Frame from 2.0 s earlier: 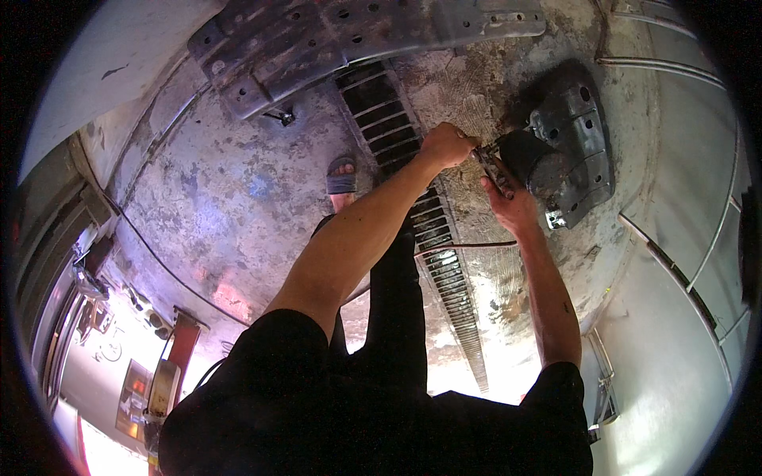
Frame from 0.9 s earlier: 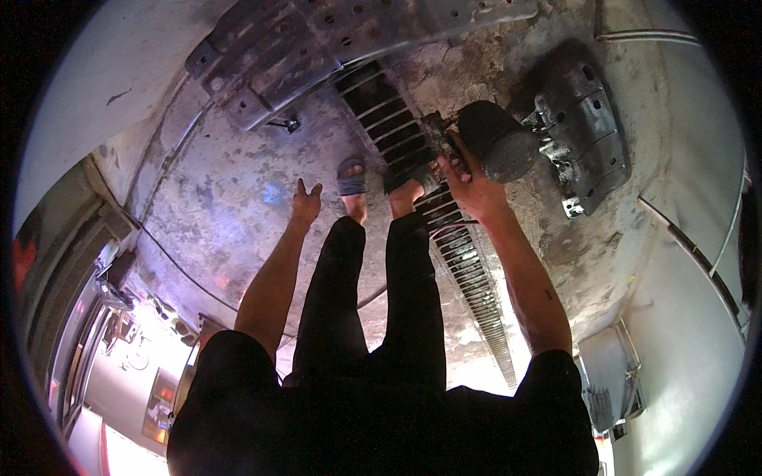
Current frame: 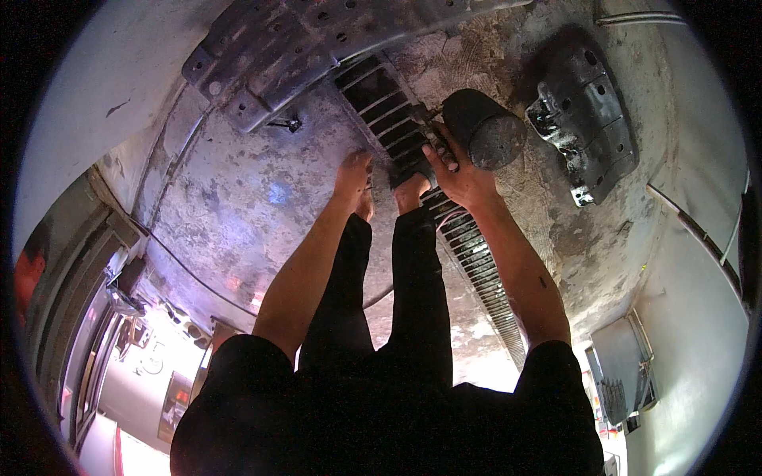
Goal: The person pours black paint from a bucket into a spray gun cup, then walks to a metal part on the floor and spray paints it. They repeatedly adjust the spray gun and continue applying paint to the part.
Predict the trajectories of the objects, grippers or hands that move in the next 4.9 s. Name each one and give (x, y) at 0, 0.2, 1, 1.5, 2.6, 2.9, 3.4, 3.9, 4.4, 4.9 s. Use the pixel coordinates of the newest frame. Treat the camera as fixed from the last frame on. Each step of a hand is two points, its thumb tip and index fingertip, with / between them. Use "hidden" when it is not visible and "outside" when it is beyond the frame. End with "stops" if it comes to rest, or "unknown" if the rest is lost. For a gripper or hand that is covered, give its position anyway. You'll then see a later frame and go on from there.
spray gun with black paint cup: (468, 130) (462, 131) (463, 131) (471, 132) (514, 138) (513, 138) (513, 136) (513, 136) (513, 135) (471, 135)
air hose: (446, 219) (446, 218) (455, 219) (457, 223) (468, 221) (469, 221) (468, 222) (469, 222) (464, 220) (449, 221)
left hand: (370, 153)/(368, 153) (358, 181)/(360, 178) (374, 165)/(372, 166) (423, 117)/(423, 116) (473, 121)/(457, 128) (472, 120)/(455, 127) (474, 117)/(463, 128) (467, 120)/(472, 119) (405, 131)/(397, 118) (337, 179)/(333, 170)
right hand: (428, 150)/(436, 125) (421, 152)/(430, 125) (427, 156)/(435, 126) (442, 157)/(446, 132) (478, 160)/(488, 140) (478, 159)/(488, 140) (478, 158)/(488, 138) (479, 157)/(488, 134) (472, 155)/(484, 136) (428, 158)/(442, 126)

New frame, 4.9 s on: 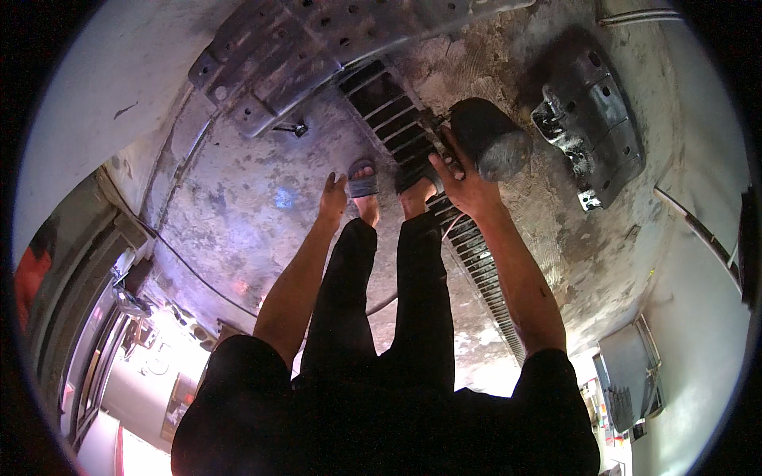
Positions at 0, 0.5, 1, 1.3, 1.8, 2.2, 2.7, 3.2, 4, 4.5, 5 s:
spray gun with black paint cup: (474, 138) (459, 139) (453, 135) (448, 132) (475, 112) (495, 101) (469, 116) (471, 116) (484, 125) (527, 113) (533, 118)
air hose: (452, 225) (442, 226) (442, 231) (377, 302) (469, 195) (475, 184) (466, 184) (457, 184) (459, 184) (477, 175) (482, 175)
left hand: (343, 184)/(338, 175) (354, 186)/(351, 180) (357, 191)/(360, 190) (388, 194)/(389, 192) (418, 179)/(417, 175) (410, 160)/(409, 155) (404, 168)/(399, 157) (393, 176)/(390, 167) (396, 164)/(397, 154) stops
right hand: (431, 161)/(445, 129) (416, 159)/(429, 132) (410, 158)/(426, 128) (407, 153)/(418, 125) (435, 129)/(444, 107) (454, 112)/(467, 90) (433, 140)/(439, 116) (436, 134)/(445, 112) (449, 140)/(460, 117) (494, 117)/(507, 105) (500, 117)/(513, 107)

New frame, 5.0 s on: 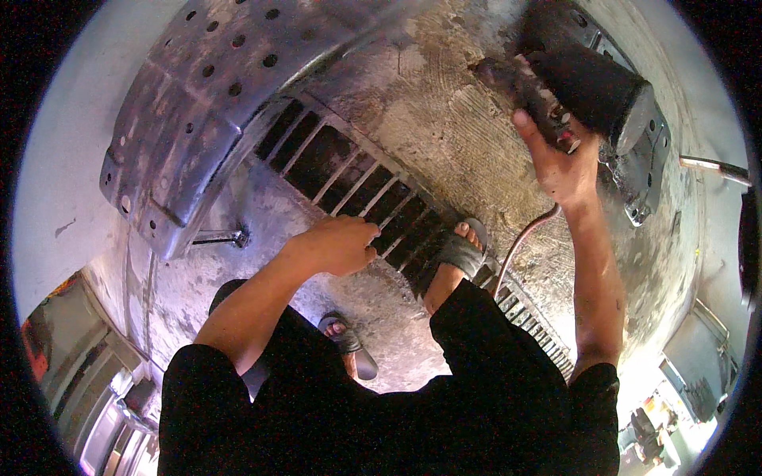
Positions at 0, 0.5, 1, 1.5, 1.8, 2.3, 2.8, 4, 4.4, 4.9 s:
spray gun with black paint cup: (569, 98) (539, 101) (577, 82) (544, 93) (559, 80) (579, 65) (573, 43) (582, 19) (576, 13) (596, 5)
air hose: (517, 243) (512, 249) (532, 232) (527, 240) (533, 235) (556, 211) (565, 183) (564, 177) (578, 180) (581, 173)
left hand: (371, 254)/(370, 236) (368, 253)/(368, 238) (366, 249)/(368, 233) (367, 247)/(368, 230) (365, 244)/(369, 226) (378, 225)/(380, 206) (498, 207)/(503, 178) (566, 193)/(555, 165) (592, 198)/(581, 162) (595, 188)/(584, 161)
right hand: (516, 117)/(528, 93) (482, 144)/(497, 107) (527, 97)/(542, 81) (497, 118)/(505, 91) (513, 103)/(520, 85) (527, 82)/(539, 58) (529, 62)/(537, 47) (548, 38)/(548, 22) (541, 33)/(541, 19) (563, 15)/(567, 9)

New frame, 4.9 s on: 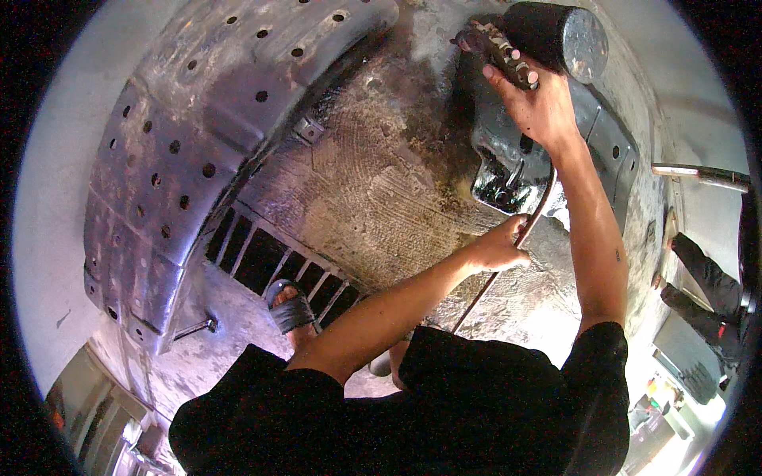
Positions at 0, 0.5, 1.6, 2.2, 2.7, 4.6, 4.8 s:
spray gun with black paint cup: (537, 43) (520, 43) (483, 71) (433, 100) (531, 86) hidden hidden
air hose: (518, 243) (509, 241) (506, 243) (503, 244) (473, 345) outside outside
left hand: (531, 262)/(524, 224) (521, 257)/(517, 228) (513, 263)/(509, 241) (507, 268)/(503, 249) (378, 173)/(386, 166) unknown
right hand: (486, 72)/(497, 54) (467, 80)/(485, 58) (432, 125)/(443, 88) (393, 183)/(394, 131) (441, 166)/(450, 102) outside/(253, 393) (284, 474)/(373, 274)

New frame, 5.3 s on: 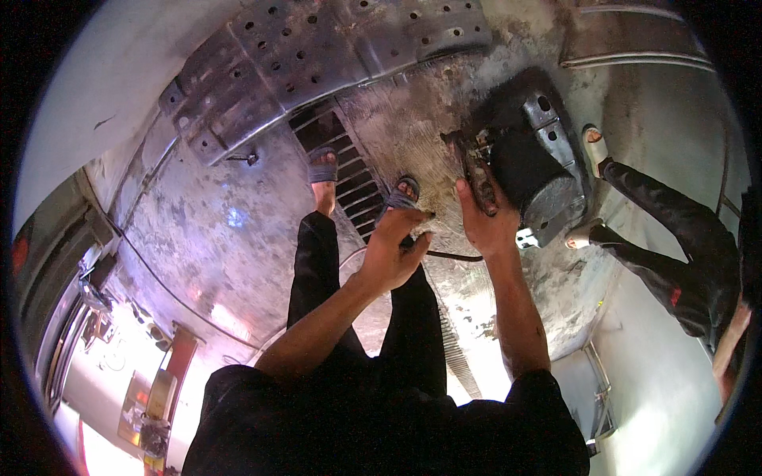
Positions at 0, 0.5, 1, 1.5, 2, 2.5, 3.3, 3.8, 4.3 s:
spray gun with black paint cup: (514, 176) (517, 177) (521, 178) (499, 172) (480, 185) (446, 193) (524, 176) (528, 159) (498, 156)
air hose: (446, 255) (454, 252) (451, 258) (435, 253) (423, 258) (392, 248) (446, 251) (415, 232) (402, 237)
left hand: (429, 237)/(426, 218) (476, 197)/(481, 178) (482, 206)/(486, 187) (463, 199)/(469, 183) (434, 216)/(438, 196) (385, 260)/(393, 234) (439, 267)/(449, 242) (393, 238)/(387, 229) (377, 240)/(368, 231)
right hand: (458, 189)/(475, 169) (467, 194)/(476, 161) (467, 198)/(475, 163) (449, 193)/(456, 162) (430, 197)/(441, 170) (388, 211)/(407, 187) (470, 187)/(483, 177) (483, 174)/(495, 154) (449, 182)/(460, 151)

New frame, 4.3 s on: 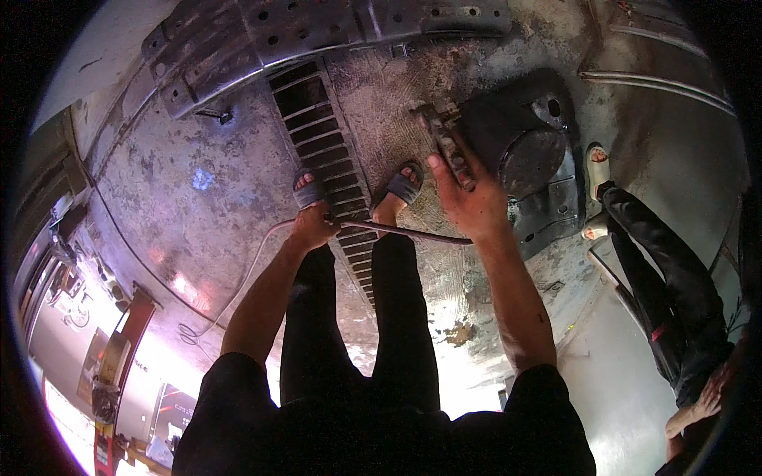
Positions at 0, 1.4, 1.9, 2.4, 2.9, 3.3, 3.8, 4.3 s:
spray gun with black paint cup: (498, 144) (519, 119) (525, 119) (524, 120) (521, 118) (519, 114) stops
air hose: (369, 225) (420, 235) (422, 236) (420, 238) (418, 236) stops
left hand: (341, 225)/(332, 213) (450, 104)/(457, 95) (456, 100)/(463, 94) (463, 101)/(460, 96) (463, 95)/(455, 89) (457, 94)/(456, 90) (449, 95)/(458, 90) (448, 94)/(456, 90)
right hand: (431, 165)/(452, 131) (464, 138)/(478, 123) (467, 134)/(482, 125) (464, 135)/(481, 125) (460, 131)/(479, 114) (458, 130)/(476, 114) stops

